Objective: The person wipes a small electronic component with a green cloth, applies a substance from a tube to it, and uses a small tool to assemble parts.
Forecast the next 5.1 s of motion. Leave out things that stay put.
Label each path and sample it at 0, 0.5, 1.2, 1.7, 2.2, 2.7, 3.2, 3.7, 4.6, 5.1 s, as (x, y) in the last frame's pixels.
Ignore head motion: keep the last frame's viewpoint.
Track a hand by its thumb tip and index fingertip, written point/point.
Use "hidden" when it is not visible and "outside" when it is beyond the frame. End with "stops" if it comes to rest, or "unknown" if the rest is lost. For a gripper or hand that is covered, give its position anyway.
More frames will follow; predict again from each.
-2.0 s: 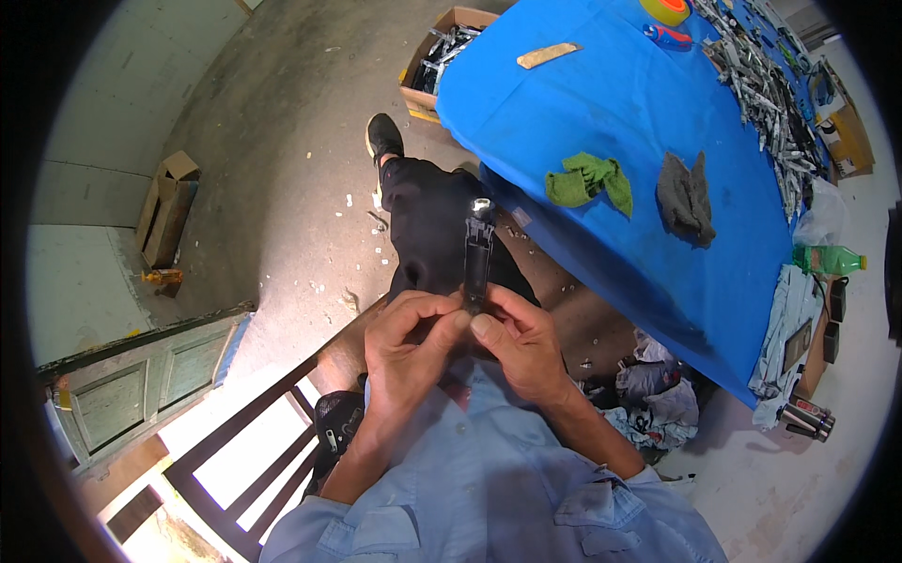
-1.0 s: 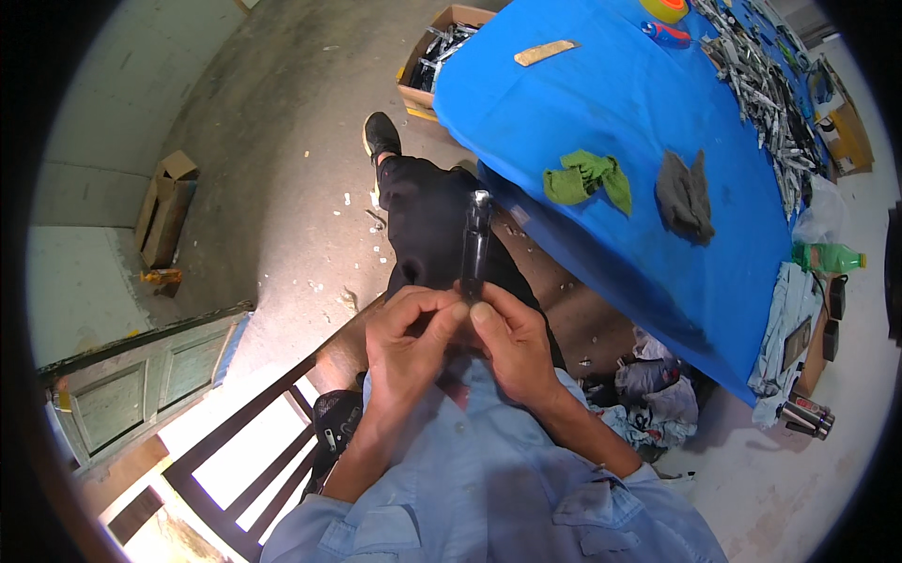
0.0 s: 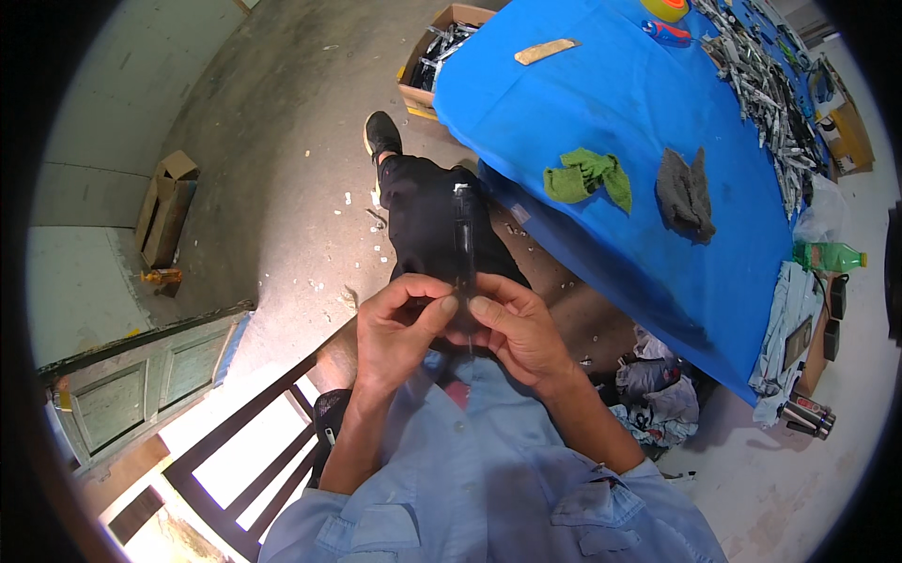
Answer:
black electronic component with metal shaft: (465, 260) (449, 276) (458, 268) (457, 273) (463, 265) (466, 259) (470, 256) (468, 255) (471, 264) (471, 276)
left hand: (452, 304)/(451, 291) (445, 308)/(444, 302) (455, 311)/(447, 304) (458, 313)/(450, 299) (459, 308)/(448, 299) (455, 308)/(442, 289) (457, 309)/(451, 287) (456, 306)/(455, 288) (451, 313)/(452, 302) (459, 321)/(453, 307)
right hand: (474, 302)/(455, 281) (470, 311)/(446, 303) (472, 313)/(456, 290) (471, 316)/(461, 283) (468, 313)/(459, 279) (465, 312)/(456, 279) (467, 308)/(453, 275) (470, 304)/(453, 273) (470, 310)/(449, 288) (472, 317)/(454, 293)

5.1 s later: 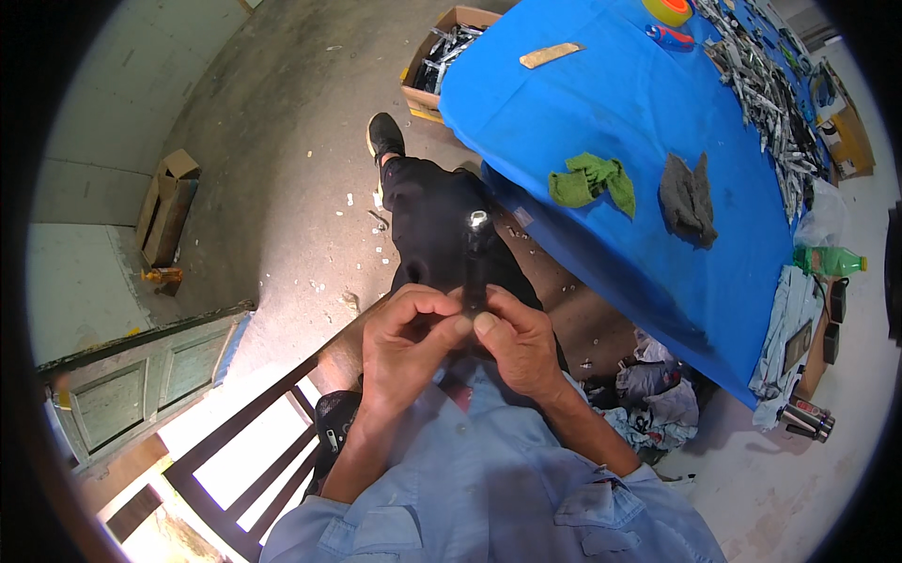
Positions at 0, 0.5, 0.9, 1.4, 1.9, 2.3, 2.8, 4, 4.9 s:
black electronic component with metal shaft: (475, 279) (468, 270) (464, 255) (480, 259) (471, 261) (479, 265) (481, 263) (473, 268) (466, 274)
left hand: (463, 324)/(457, 310) (454, 316)/(449, 306) (456, 314)/(444, 293) (460, 320)/(447, 299) (456, 320)/(444, 299) (462, 318)/(453, 300) stops
right hand: (476, 320)/(458, 296) (470, 325)/(455, 292) (471, 320)/(461, 279) (482, 312)/(464, 280) (468, 319)/(455, 282) (475, 320)/(461, 283) (479, 317)/(461, 284) (469, 317)/(457, 286) (458, 332)/(453, 293)

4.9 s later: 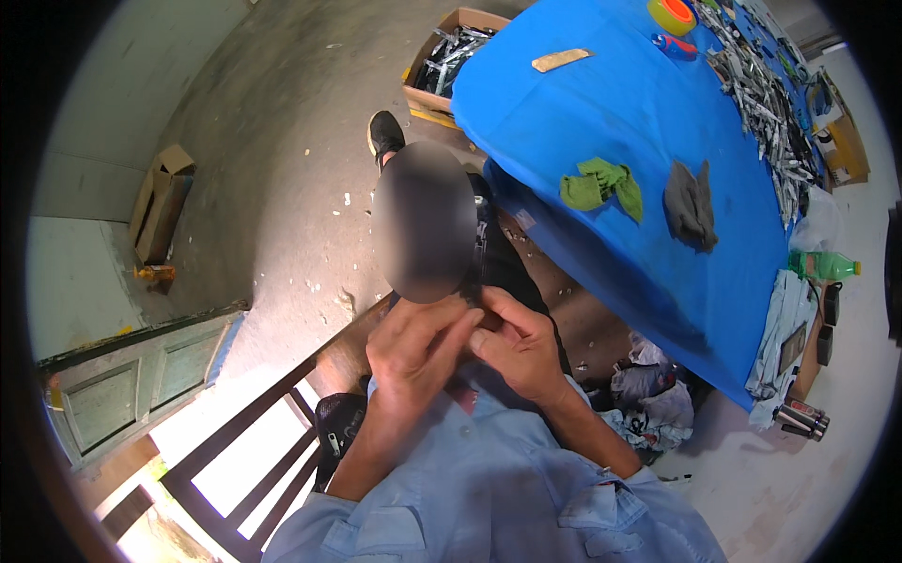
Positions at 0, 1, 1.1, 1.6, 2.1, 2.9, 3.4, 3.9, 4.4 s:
black electronic component with metal shaft: (478, 274) (472, 296) (470, 296) (459, 284) (471, 281) (452, 296) (452, 296) (450, 310) (477, 340)
left hand: (471, 316)/(462, 306) (456, 321)/(452, 306) (460, 323)/(454, 307) (460, 323)/(450, 312) (467, 326)/(460, 318) (464, 345)/(465, 338) (462, 338)/(462, 330) (453, 353)/(468, 316) (461, 348)/(473, 320)
right hand: (468, 333)/(463, 294) (475, 330)/(465, 295) (473, 327)/(466, 293) (478, 327)/(466, 302) (481, 326)/(465, 304) (483, 334)/(454, 324) (482, 329)/(453, 324) (470, 331)/(455, 311) (504, 342)/(490, 312)

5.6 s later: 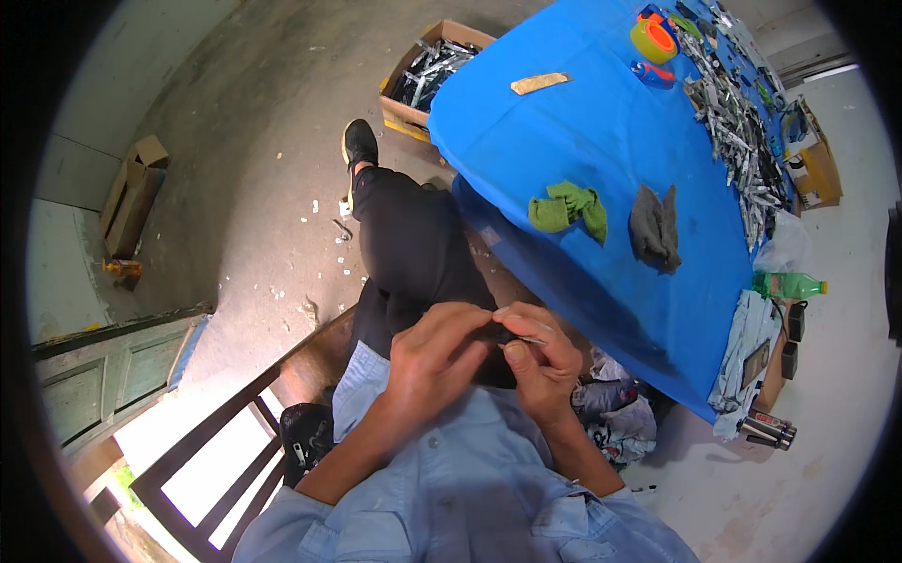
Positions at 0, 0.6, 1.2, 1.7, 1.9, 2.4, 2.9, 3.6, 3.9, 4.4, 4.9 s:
black electronic component with metal shaft: (490, 334) (487, 327) (510, 321) (504, 334) (499, 338) (485, 328) (480, 327) (465, 346) (463, 347) (482, 349) (473, 353)
left hand: (479, 340)/(484, 315) (472, 333)/(475, 309) (473, 348)/(464, 312) (487, 368)/(500, 380) (483, 368)/(496, 382) (473, 350)/(479, 361) (471, 345)/(470, 355) (442, 324)/(476, 349) (439, 318)/(476, 347) (465, 346)/(463, 332) (457, 354)/(456, 337)
right hand: (504, 346)/(502, 321) (493, 339)/(495, 309) (543, 308)/(535, 280) (552, 295)/(510, 285) (544, 299)/(506, 288) (524, 299)/(496, 277) (498, 319)/(483, 289) (491, 315)/(474, 280) (483, 311)/(468, 283) (495, 299)/(477, 282) (486, 303)/(461, 290)

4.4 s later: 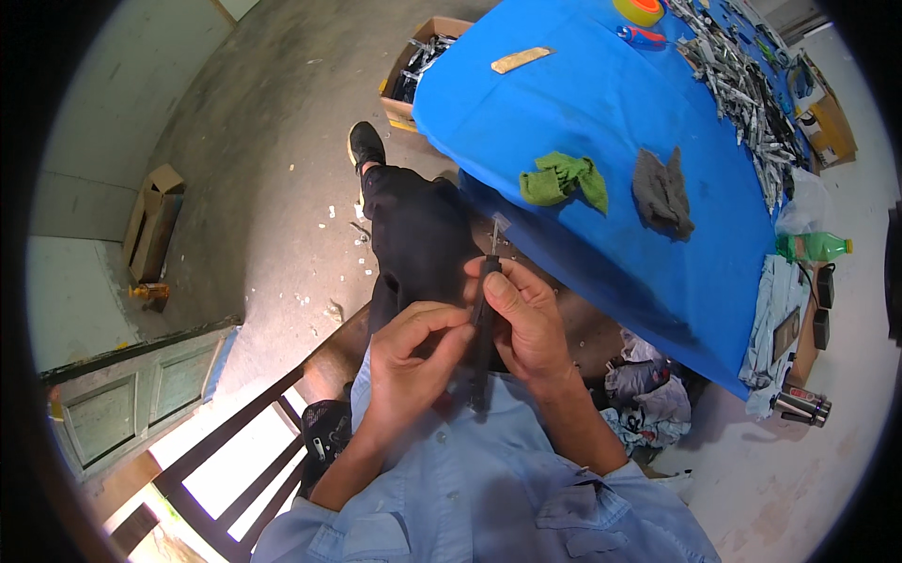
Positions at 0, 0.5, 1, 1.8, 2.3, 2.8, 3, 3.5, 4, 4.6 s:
black electronic component with metal shaft: (482, 332) (473, 337) (483, 343) (484, 339) (488, 337) (485, 338) (486, 335) (485, 315) (468, 286) (432, 253)
left hand: (465, 330)/(462, 316) (457, 338)/(454, 322) (463, 339)/(461, 327) (468, 337)/(467, 325) (472, 337)/(470, 327) (468, 343)/(470, 330) (476, 347)/(475, 325) (483, 339)/(473, 325) (465, 313)/(460, 307) (430, 278)/(422, 272)
right hand: (489, 279)/(472, 264) (481, 284)/(457, 274) (493, 281)/(455, 281) (491, 277)/(455, 280) (490, 279)/(461, 278) (484, 286)/(460, 282) (488, 281)/(465, 277) (485, 293)/(475, 272) (468, 296)/(444, 272) (430, 258)/(405, 248)

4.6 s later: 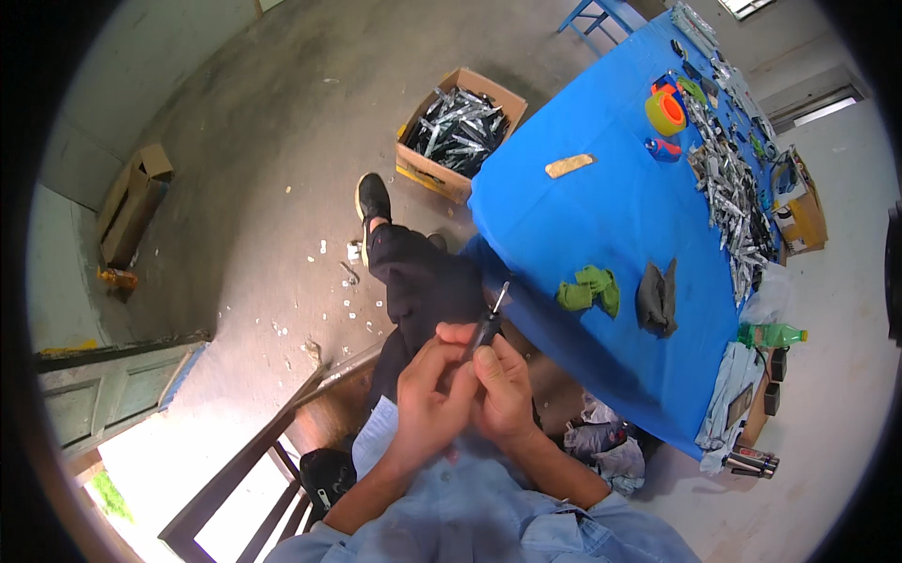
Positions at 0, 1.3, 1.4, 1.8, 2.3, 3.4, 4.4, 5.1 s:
black electronic component with metal shaft: (479, 342) (513, 287) (511, 275) (364, 239) hidden hidden hidden hidden
green cloth: (589, 290) (589, 290) (589, 290) (589, 290) (589, 290) (596, 291) (551, 234) (546, 235)
grey cloth: (657, 298) (657, 298) (657, 298) (657, 298) (657, 298) (657, 298) (623, 143) (600, 144)
left hand: (475, 364)/(467, 357) (503, 317)/(499, 313) (489, 308)/(483, 300) (352, 259)/(354, 263) (416, 132)/(382, 106) (584, 310)/(594, 281) (541, 235)/(539, 228) (533, 237)/(535, 230)
right hand: (481, 349)/(450, 332) (539, 269)/(512, 261) (540, 281)/(520, 271) (659, 315)/(658, 304) (631, 344)/(638, 333) (640, 333)/(662, 320) (627, 159)/(636, 154) (690, 240)/(695, 235)

